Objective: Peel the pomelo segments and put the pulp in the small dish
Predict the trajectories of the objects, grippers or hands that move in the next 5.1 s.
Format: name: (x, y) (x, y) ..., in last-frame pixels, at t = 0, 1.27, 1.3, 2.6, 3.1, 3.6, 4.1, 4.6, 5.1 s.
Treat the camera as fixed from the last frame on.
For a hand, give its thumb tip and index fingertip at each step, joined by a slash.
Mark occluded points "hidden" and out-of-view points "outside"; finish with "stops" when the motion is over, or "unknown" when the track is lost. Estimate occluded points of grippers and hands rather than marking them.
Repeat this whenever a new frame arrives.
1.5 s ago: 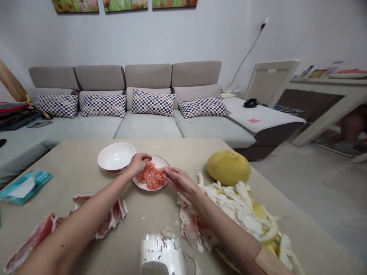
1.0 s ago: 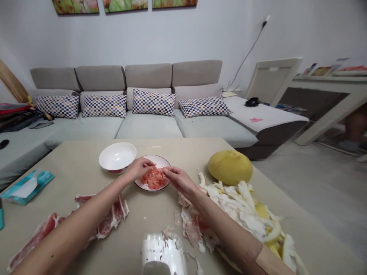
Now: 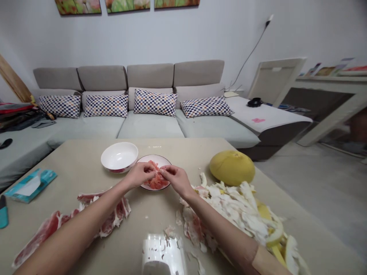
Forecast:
pink pomelo segment: (126, 205) (126, 205) (126, 205) (126, 205) (126, 205) (126, 205) (126, 205) (126, 205) (118, 205)
small pomelo piece with membrane: (157, 171) (157, 173) (157, 173) (147, 178) (152, 176) (168, 227) hidden hidden hidden
left hand: (156, 173)/(156, 176) (155, 174)/(156, 178) (155, 174)/(156, 177) (149, 177)/(149, 181) (155, 179)/(153, 183) (173, 226)/(173, 226) (215, 213)/(220, 211) unknown
right hand: (159, 170)/(160, 171) (159, 174)/(159, 173) (159, 174)/(159, 172) (159, 162)/(157, 161) (156, 170)/(153, 171) (165, 157)/(164, 155) (200, 171)/(194, 170) (177, 196)/(170, 188) (122, 197)/(126, 198)

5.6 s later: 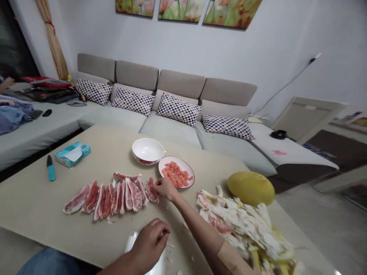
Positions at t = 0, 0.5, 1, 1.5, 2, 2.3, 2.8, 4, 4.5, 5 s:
pink pomelo segment: (152, 191) (174, 220) (188, 230) (190, 236) (189, 239) (187, 240) (187, 236) (182, 236) (179, 237) (180, 239)
left hand: (165, 234)/(170, 234) (172, 222)/(171, 211) (189, 238)/(187, 226) (187, 241)/(188, 231) (184, 238)/(188, 227) (186, 239)/(187, 232) (182, 234)/(186, 240) (182, 236)/(182, 239) (183, 245)/(184, 247) (182, 248)/(180, 254)
right hand: (151, 184)/(153, 185) (178, 214)/(178, 221) (191, 231)/(188, 235) (193, 239)/(190, 239) (192, 244)/(190, 246) (186, 247)/(187, 251) (198, 243)/(200, 245) (184, 234)/(185, 244) (185, 236)/(183, 235) (186, 243)/(183, 236)

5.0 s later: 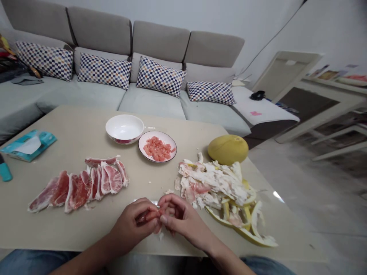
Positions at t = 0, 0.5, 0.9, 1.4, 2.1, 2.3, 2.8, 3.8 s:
left hand: (158, 220)/(156, 226) (159, 226)/(155, 230) (158, 227)/(153, 231) (159, 228)/(156, 231) (157, 224)/(145, 226) (157, 224)/(147, 225) (158, 222)/(151, 224) (158, 217)/(154, 219)
right hand: (159, 218)/(159, 210) (161, 223)/(160, 219) (160, 222)/(161, 218) (159, 219)/(162, 218) (164, 209)/(162, 211) (166, 207)/(164, 209) (168, 201)/(164, 207) (170, 203)/(172, 207)

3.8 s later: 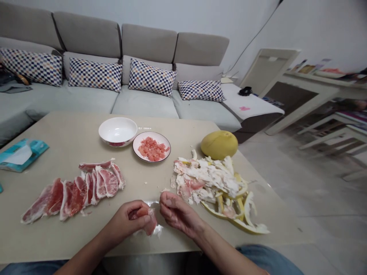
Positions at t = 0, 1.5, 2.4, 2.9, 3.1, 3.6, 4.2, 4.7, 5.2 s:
left hand: (153, 216)/(150, 219) (147, 225)/(149, 204) (148, 225)/(148, 218) (146, 228)/(146, 222) (147, 231)/(148, 219) (148, 221)/(150, 221) (144, 220)/(148, 221) (145, 220)/(147, 223) (149, 219)/(149, 220)
right hand: (164, 201)/(166, 205) (147, 232)/(145, 216) (156, 210)/(151, 211) (162, 212)/(155, 214) (161, 213)/(155, 215) (150, 223)/(150, 219) (153, 221)/(149, 216) (150, 217)/(149, 213) (151, 223)/(149, 213)

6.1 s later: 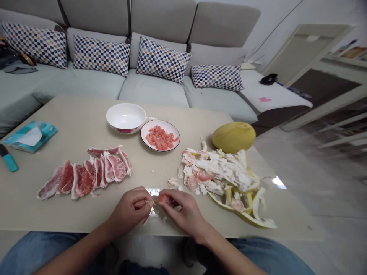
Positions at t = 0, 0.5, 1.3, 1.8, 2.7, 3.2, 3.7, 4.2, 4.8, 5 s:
pink pomelo segment: (142, 206) (138, 195) (133, 191) (130, 190) stops
chunk of pink pomelo pulp: (164, 199) (166, 194) (166, 194) (160, 199) (158, 204) (158, 202) (170, 200) (193, 185) (208, 173) (208, 169)
left hand: (152, 202)/(151, 211) (148, 194)/(148, 189) (145, 193)/(149, 185) (160, 203)/(156, 199) (156, 198)/(156, 199) (154, 196)/(154, 197) (167, 193)/(167, 194) (194, 179)/(190, 182) (180, 137)/(178, 138) (169, 127)/(167, 125)
right hand: (161, 202)/(158, 198) (163, 199)/(161, 190) (165, 199)/(161, 190) (160, 210)/(158, 191) (162, 200)/(162, 201) (163, 196)/(163, 199) (171, 194)/(171, 196) (195, 179)/(195, 179) (211, 166)/(207, 168) (209, 165)/(205, 167)

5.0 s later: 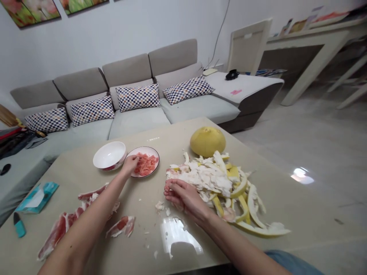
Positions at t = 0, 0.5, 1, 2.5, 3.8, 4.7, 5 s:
chunk of pink pomelo pulp: (168, 187) (166, 187) (160, 193) (157, 199) (155, 204) (155, 207) (158, 208)
left hand: (142, 154)/(142, 153) (149, 165)/(149, 162) (162, 192)/(161, 190) (156, 196)/(159, 198) (152, 202)/(156, 201) (154, 205)/(154, 202) (156, 207)/(156, 205)
right hand: (166, 183)/(168, 185) (164, 184)/(164, 184) (161, 192)/(158, 188) (160, 194)/(158, 190) (154, 205)/(157, 203) (153, 204)/(157, 204) (159, 204)/(159, 209)

